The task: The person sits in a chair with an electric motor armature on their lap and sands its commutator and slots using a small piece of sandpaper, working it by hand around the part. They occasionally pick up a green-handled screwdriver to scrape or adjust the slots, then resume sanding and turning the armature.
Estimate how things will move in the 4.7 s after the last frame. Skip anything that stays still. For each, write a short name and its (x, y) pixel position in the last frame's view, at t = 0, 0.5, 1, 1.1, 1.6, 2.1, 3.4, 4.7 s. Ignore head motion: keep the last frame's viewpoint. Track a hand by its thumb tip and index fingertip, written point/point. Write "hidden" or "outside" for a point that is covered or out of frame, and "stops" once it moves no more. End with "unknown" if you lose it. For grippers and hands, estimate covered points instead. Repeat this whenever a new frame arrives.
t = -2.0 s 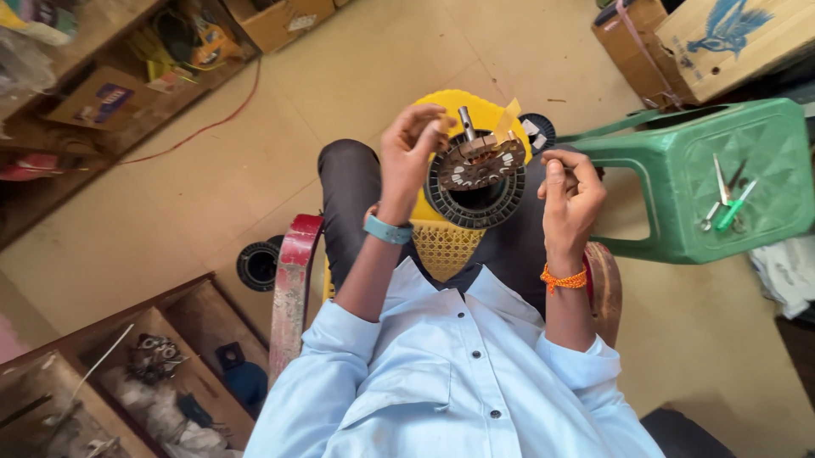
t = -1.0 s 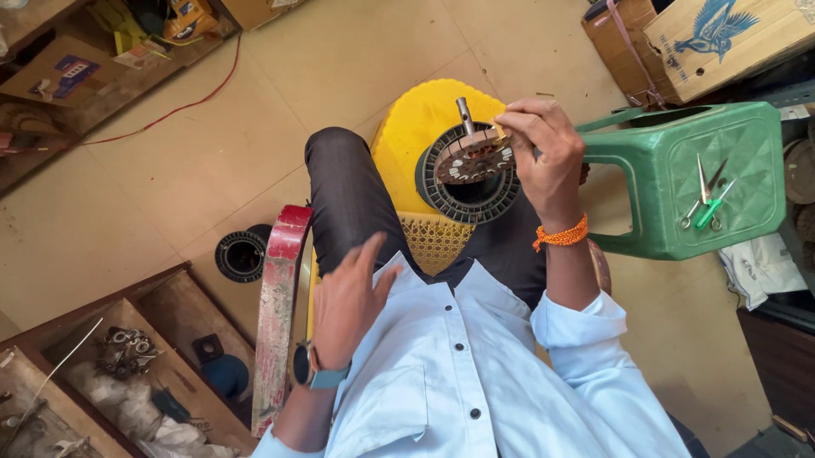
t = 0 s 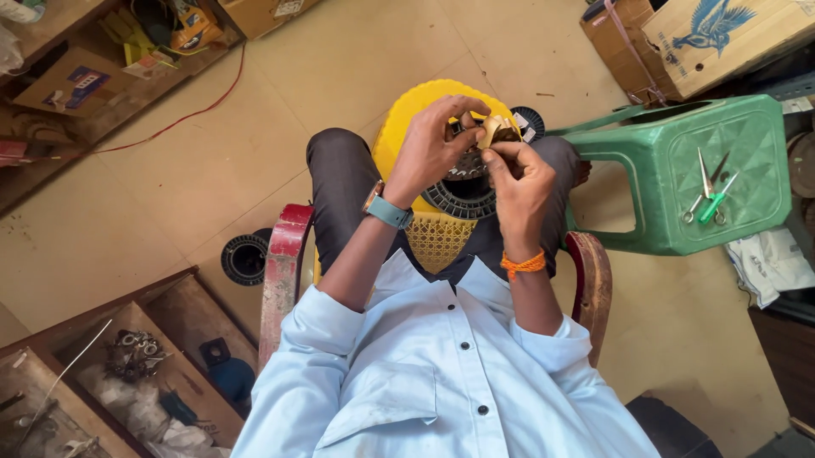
thin dark stick tool: hidden hidden hidden hidden (536, 223) (534, 224) (518, 223) (509, 218)
left hand: (481, 134)/(484, 109) (492, 140)/(488, 110) (490, 139)/(490, 114) (485, 137)/(486, 117) (473, 152)/(461, 104) (469, 156)/(460, 87) (476, 146)/(435, 89) (467, 165)/(452, 103)
right hand: (486, 152)/(491, 149) (481, 152)/(491, 154) (485, 153)/(491, 150) (496, 156)/(501, 154) (524, 206)/(524, 205) (526, 209)/(510, 212) (517, 208)/(492, 217) (490, 212)/(483, 211)

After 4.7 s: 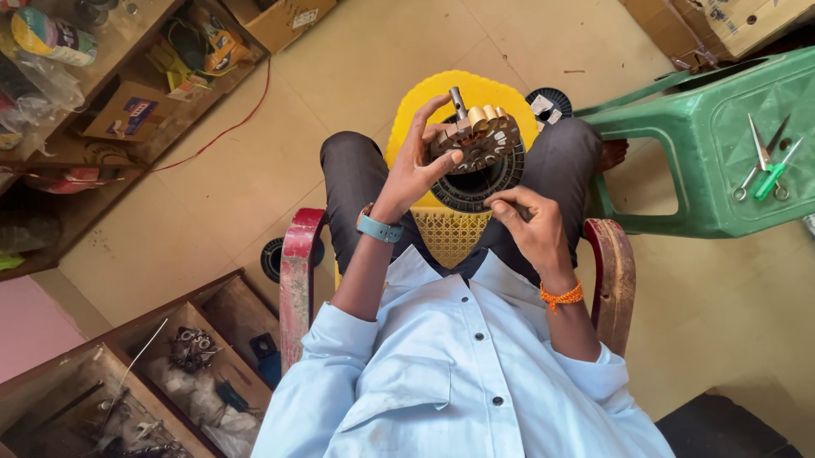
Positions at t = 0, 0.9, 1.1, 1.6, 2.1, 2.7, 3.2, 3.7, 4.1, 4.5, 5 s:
thin dark stick tool: (516, 207) (604, 136) (583, 75) (508, 23) (470, 38) (541, 94) (539, 168) (514, 223) (508, 204) (501, 184) (492, 158)
left hand: (464, 157)/(445, 94) (484, 142)/(469, 122) (484, 142)/(468, 127) (487, 139)/(468, 127) (463, 107)/(452, 78) (453, 83)/(466, 58) (468, 109)/(483, 68) (482, 99)/(498, 77) (477, 132)/(465, 94) (468, 135)/(456, 108) (465, 141)/(453, 106)
right hand: (494, 203)/(489, 202) (593, 123)/(585, 128) (578, 61)/(573, 69) (489, 20)/(498, 21) (444, 42)/(452, 36) (514, 94)/(526, 97) (520, 159)/(517, 167) (504, 215)/(498, 229) (534, 239)/(528, 232) (538, 184)/(538, 169) (476, 155)/(482, 152)

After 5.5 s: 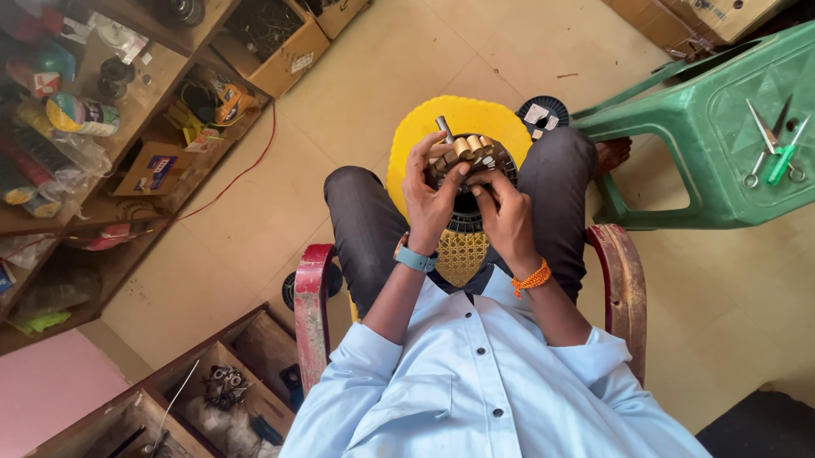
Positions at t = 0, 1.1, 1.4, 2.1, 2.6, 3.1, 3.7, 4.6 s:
thin dark stick tool: (484, 186) (487, 190) (485, 191) (485, 192) (523, 185) (525, 120) (497, 94) (496, 141)
left hand: (464, 166)/(441, 134) (442, 158)/(442, 125) (450, 161)/(460, 141) (459, 171)/(431, 127) (463, 166)/(426, 122) (471, 164)/(438, 123) (472, 164)/(440, 122) (459, 148)/(459, 119)
right hand: (476, 187)/(474, 177) (479, 185)/(480, 181) (477, 187)/(479, 182) (478, 186)/(477, 182) (512, 185)/(511, 179) (512, 125)/(513, 117) (485, 114)/(489, 105) (479, 140)/(485, 134)

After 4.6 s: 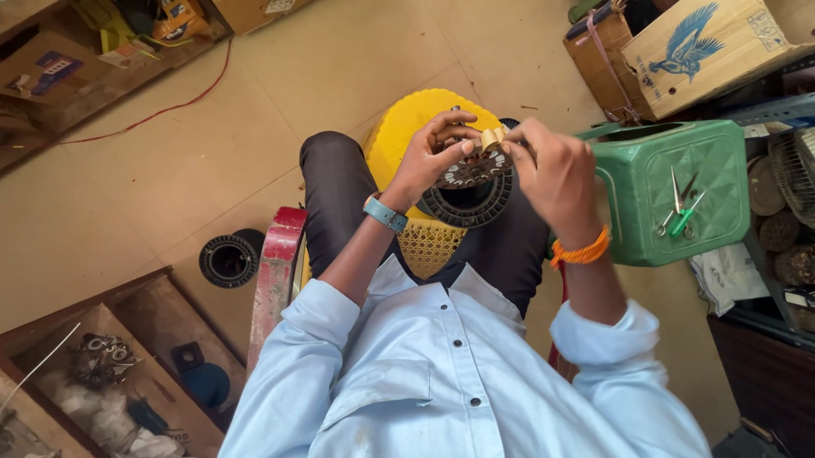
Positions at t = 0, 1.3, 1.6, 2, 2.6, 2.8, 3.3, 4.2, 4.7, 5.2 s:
thin dark stick tool: (522, 146) (569, 144) (557, 111) (499, 98) (516, 113) (548, 114) hidden hidden hidden hidden
left hand: (470, 145)/(473, 117) (480, 162)/(478, 135) (487, 160)/(477, 139) (486, 161)/(478, 142) (483, 178)/(480, 139) (477, 174)/(475, 142) (464, 174)/(466, 144) (474, 160)/(487, 134) (476, 157)/(484, 127) (476, 157)/(482, 125)
right hand: (506, 141)/(513, 137) (555, 135)/(556, 130) (541, 107)/(543, 101) (489, 109)/(486, 104) (501, 119)/(496, 112) (527, 127)/(525, 114) (524, 146)/(517, 125) (521, 110)/(516, 102) (527, 151)/(524, 147) (515, 189)/(507, 174)

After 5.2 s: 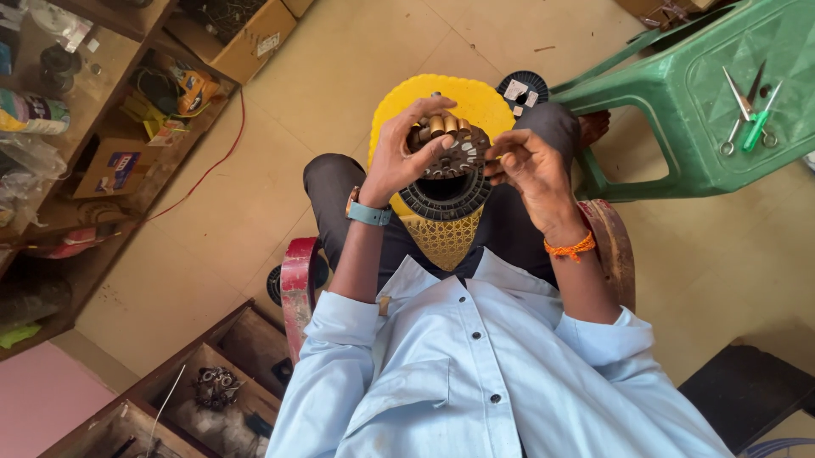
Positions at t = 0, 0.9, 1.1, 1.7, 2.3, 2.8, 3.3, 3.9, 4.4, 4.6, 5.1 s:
thin dark stick tool: hidden (520, 166) (504, 185) (521, 156) (511, 173) (477, 196) (533, 160) (532, 101) (474, 63) (464, 85) (447, 68)
left hand: (450, 141)/(448, 105) (451, 150)/(451, 107) (450, 153)/(449, 113) (469, 163)/(453, 116) (458, 149)/(447, 100) (457, 155)/(452, 100) (453, 151)/(436, 98) (452, 148)/(434, 94) (454, 146)/(432, 98) (456, 144)/(433, 87) (432, 106)/(416, 66)
right hand: (507, 159)/(499, 144) (495, 164)/(499, 157) (481, 185)/(486, 180) (496, 153)/(496, 150) (489, 168)/(489, 164) (460, 195)/(456, 190) (515, 161)/(513, 158) (509, 102)/(508, 99) (462, 79)/(462, 70) (455, 98)/(450, 93) (437, 90)/(443, 74)

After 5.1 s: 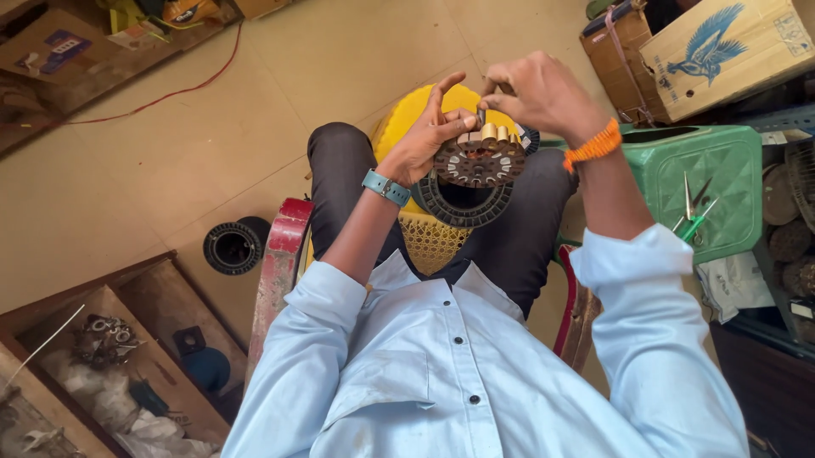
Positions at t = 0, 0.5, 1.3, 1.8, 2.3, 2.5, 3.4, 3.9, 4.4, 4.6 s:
thin dark stick tool: (499, 90) (510, 169) (535, 210) (545, 137) (503, 109) (500, 107) (510, 174) (503, 224) (571, 162) (559, 122)
left hand: (473, 118)/(462, 76) (487, 125)/(500, 105) (497, 174)/(482, 109) (490, 162)/(481, 127) (486, 162)/(481, 129) (477, 147)/(477, 105) (487, 125)/(498, 108) (482, 157)/(483, 101) (495, 164)/(483, 112) (495, 161)/(484, 130)
right hand: (484, 106)/(492, 93) (493, 163)/(502, 165) (518, 202)/(520, 201) (527, 133)/(528, 127) (494, 116)/(491, 108) (490, 114)/(486, 106) (493, 167)/(499, 168) (495, 214)/(495, 213) (555, 153)/(555, 148) (539, 118)/(541, 112)

